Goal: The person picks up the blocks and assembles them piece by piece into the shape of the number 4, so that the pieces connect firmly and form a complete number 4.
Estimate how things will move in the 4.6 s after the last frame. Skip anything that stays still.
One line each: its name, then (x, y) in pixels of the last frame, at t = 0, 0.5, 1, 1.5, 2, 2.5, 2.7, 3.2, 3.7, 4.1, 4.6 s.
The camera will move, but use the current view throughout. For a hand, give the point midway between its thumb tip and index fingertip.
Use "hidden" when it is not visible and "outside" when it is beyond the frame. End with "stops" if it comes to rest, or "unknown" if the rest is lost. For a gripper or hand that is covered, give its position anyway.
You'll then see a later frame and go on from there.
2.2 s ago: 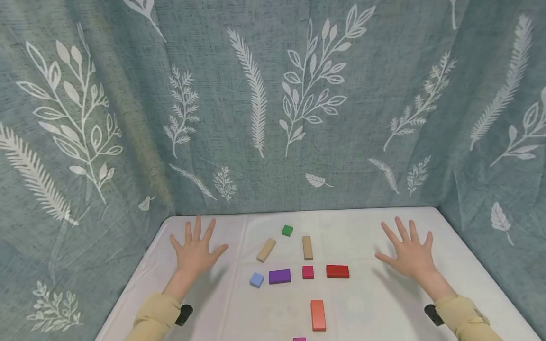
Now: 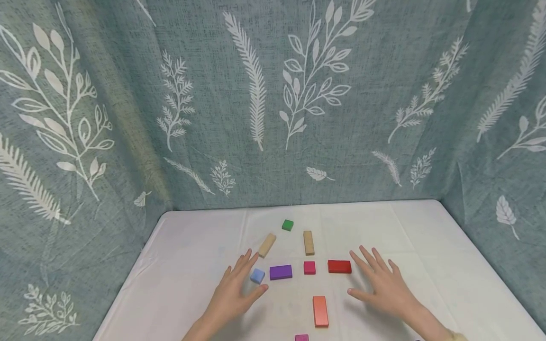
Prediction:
left hand: (253, 265) (265, 274) (275, 281) (283, 289) (288, 296) (292, 298) (293, 298) (297, 299) (301, 297) (305, 300) (308, 301)
right hand: (336, 267) (328, 281) (321, 294) (312, 310) (306, 326) (296, 338) stops

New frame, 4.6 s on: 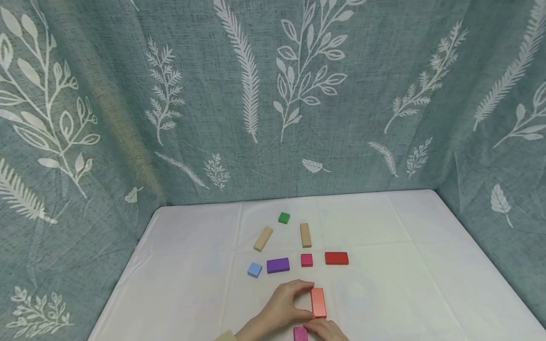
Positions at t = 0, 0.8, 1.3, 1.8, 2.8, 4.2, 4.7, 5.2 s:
orange rectangular block: (318, 302) (318, 303) (318, 303) (318, 302) (314, 302) (309, 278) stops
magenta rectangular block: (300, 334) (299, 335) (300, 335) (301, 336) (300, 336) (312, 328) stops
left hand: (305, 294) (306, 297) (307, 297) (307, 297) (302, 296) (295, 274) stops
right hand: (290, 332) (289, 333) (290, 333) (291, 331) (292, 331) (303, 321) stops

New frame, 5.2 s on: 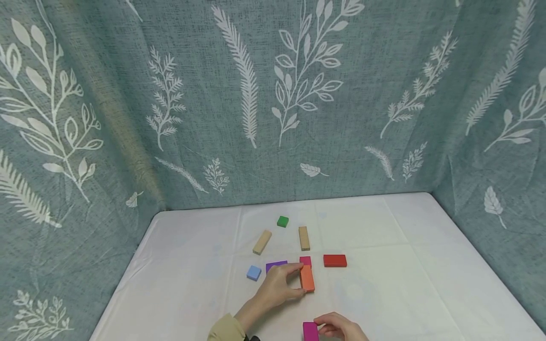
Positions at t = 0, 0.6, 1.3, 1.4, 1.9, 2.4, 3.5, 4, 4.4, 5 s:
magenta rectangular block: (311, 333) (309, 335) (309, 335) (310, 335) (309, 334) (309, 335) (309, 335) (313, 327) (317, 316) (321, 300)
right hand: (302, 327) (300, 328) (301, 328) (301, 327) (301, 327) (301, 328) (301, 328) (305, 318) (309, 308) (310, 295)

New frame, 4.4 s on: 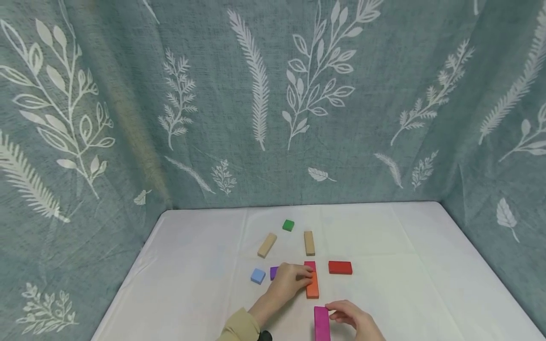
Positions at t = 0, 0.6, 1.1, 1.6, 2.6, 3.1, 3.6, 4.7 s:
magenta rectangular block: (322, 324) (326, 308) (324, 298) (319, 301) (314, 309) stops
right hand: (313, 315) (315, 301) (314, 293) (309, 295) (303, 303) stops

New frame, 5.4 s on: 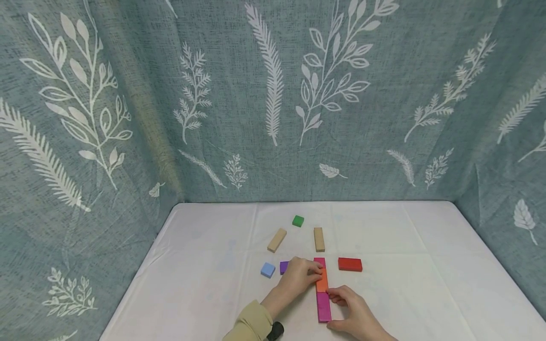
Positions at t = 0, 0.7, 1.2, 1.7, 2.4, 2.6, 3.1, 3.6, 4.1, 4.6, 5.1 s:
right hand: (313, 303) (314, 297) (318, 288) (326, 270) (346, 246) (351, 241) (358, 236) (356, 239) (352, 247) (348, 259) (347, 261)

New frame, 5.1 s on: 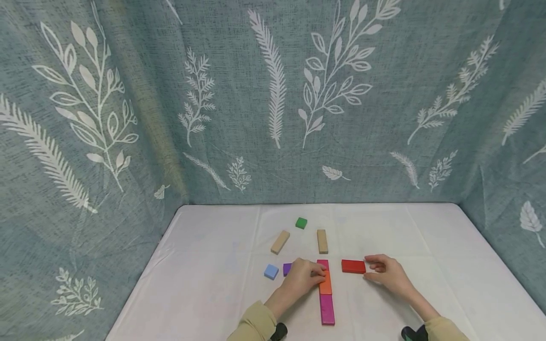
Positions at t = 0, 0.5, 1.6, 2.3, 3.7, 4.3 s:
red rectangular block: (353, 266) (353, 267) (353, 266) (355, 264) (350, 241) (346, 238)
right hand: (351, 263) (348, 264) (348, 264) (350, 263) (347, 240) (342, 237)

